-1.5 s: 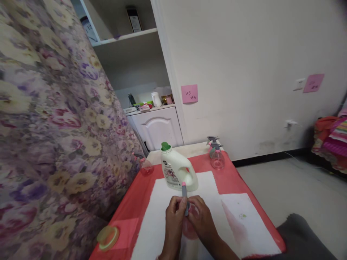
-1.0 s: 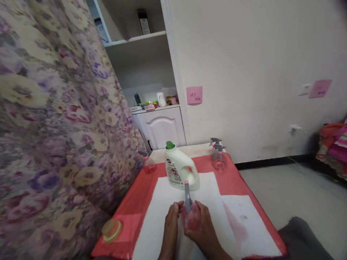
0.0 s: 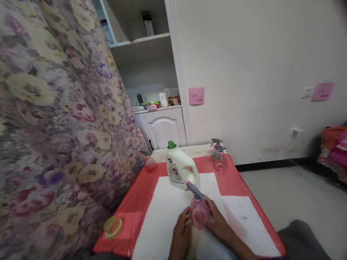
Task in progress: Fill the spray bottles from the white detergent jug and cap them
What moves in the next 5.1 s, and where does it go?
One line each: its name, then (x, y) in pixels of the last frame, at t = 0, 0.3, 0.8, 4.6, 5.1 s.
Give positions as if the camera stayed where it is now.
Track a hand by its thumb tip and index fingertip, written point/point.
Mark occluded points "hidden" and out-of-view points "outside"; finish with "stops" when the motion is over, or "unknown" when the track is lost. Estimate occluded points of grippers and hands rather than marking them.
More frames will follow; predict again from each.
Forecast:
pink spray bottle: (199, 214) (201, 213) (201, 211) (224, 174) (224, 174)
left hand: (191, 222)/(191, 209) (183, 218)/(185, 211) (173, 215)/(172, 205) unknown
right hand: (200, 219)/(202, 196) (202, 222)/(201, 198) (200, 222)/(206, 198) (216, 217)/(211, 200) (209, 243)/(202, 225)

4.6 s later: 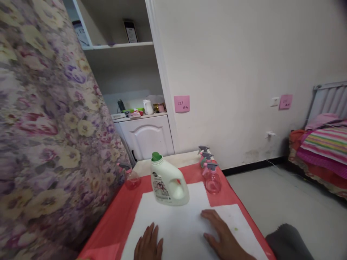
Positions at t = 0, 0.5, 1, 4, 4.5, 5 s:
pink spray bottle: (132, 181) (132, 181) (132, 181) (174, 248) (175, 255) (178, 256)
grey and pink trigger spray head: (125, 168) (125, 168) (125, 168) (164, 224) (169, 229) (169, 230)
right hand: (208, 238)/(202, 217) outside/(194, 250) outside/(194, 251) (174, 259)/(179, 229) outside/(177, 232) outside/(177, 232)

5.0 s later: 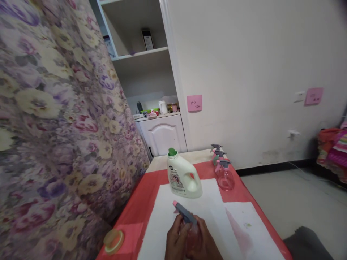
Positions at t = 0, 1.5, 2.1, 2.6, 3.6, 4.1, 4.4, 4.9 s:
pink spray bottle: (192, 236) (189, 236) stops
left hand: (189, 223)/(190, 215) (191, 222)/(189, 217) (190, 225)/(188, 216) (191, 225)/(188, 216) (193, 234)/(187, 214) (194, 234)/(188, 216) (196, 239)/(188, 214) (197, 239)/(187, 213)
right hand: (186, 252)/(191, 216) (191, 243)/(193, 217) (190, 244)/(193, 217) (189, 245)/(193, 217) (185, 221)/(186, 218) (186, 221)/(186, 217) (186, 222)/(184, 214) (192, 225)/(189, 209)

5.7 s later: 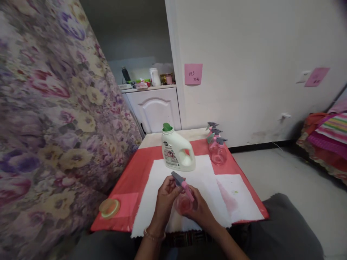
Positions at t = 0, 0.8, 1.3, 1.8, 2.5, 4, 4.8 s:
pink spray bottle: (185, 203) (184, 200) (185, 201) (183, 203) (173, 193) (175, 194) (168, 194)
grey and pink trigger spray head: (180, 181) (148, 181) (143, 166) (152, 179) (148, 178) stops
white detergent jug with green spout: (177, 150) (177, 150) (177, 150) (177, 150) (177, 150) (168, 157) (201, 186)
left hand: (182, 186)/(180, 180) (159, 179)/(157, 172) (143, 171)/(146, 160) (153, 183)/(152, 181) (158, 189)/(163, 183) (171, 207)/(171, 182) (165, 196)/(164, 181)
right hand: (183, 213)/(187, 186) (184, 214)/(188, 187) (184, 214)/(188, 188) (184, 215)/(187, 189) (173, 204)/(179, 182) (170, 155)/(177, 162) (198, 175)/(209, 177)

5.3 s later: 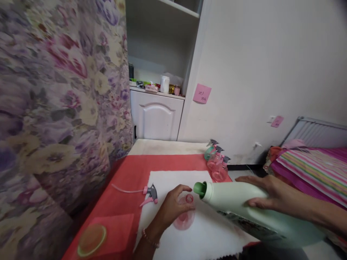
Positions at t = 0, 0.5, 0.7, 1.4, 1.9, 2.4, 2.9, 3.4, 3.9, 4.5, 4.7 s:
white detergent jug with green spout: (252, 209) (250, 207) (249, 207) (248, 204) stops
left hand: (192, 207)/(193, 191) (194, 203)/(195, 196) stops
right hand: (250, 202)/(236, 183) (246, 206)/(233, 188) (243, 207)/(232, 190) (240, 205)/(230, 187) (239, 203)/(229, 184) stops

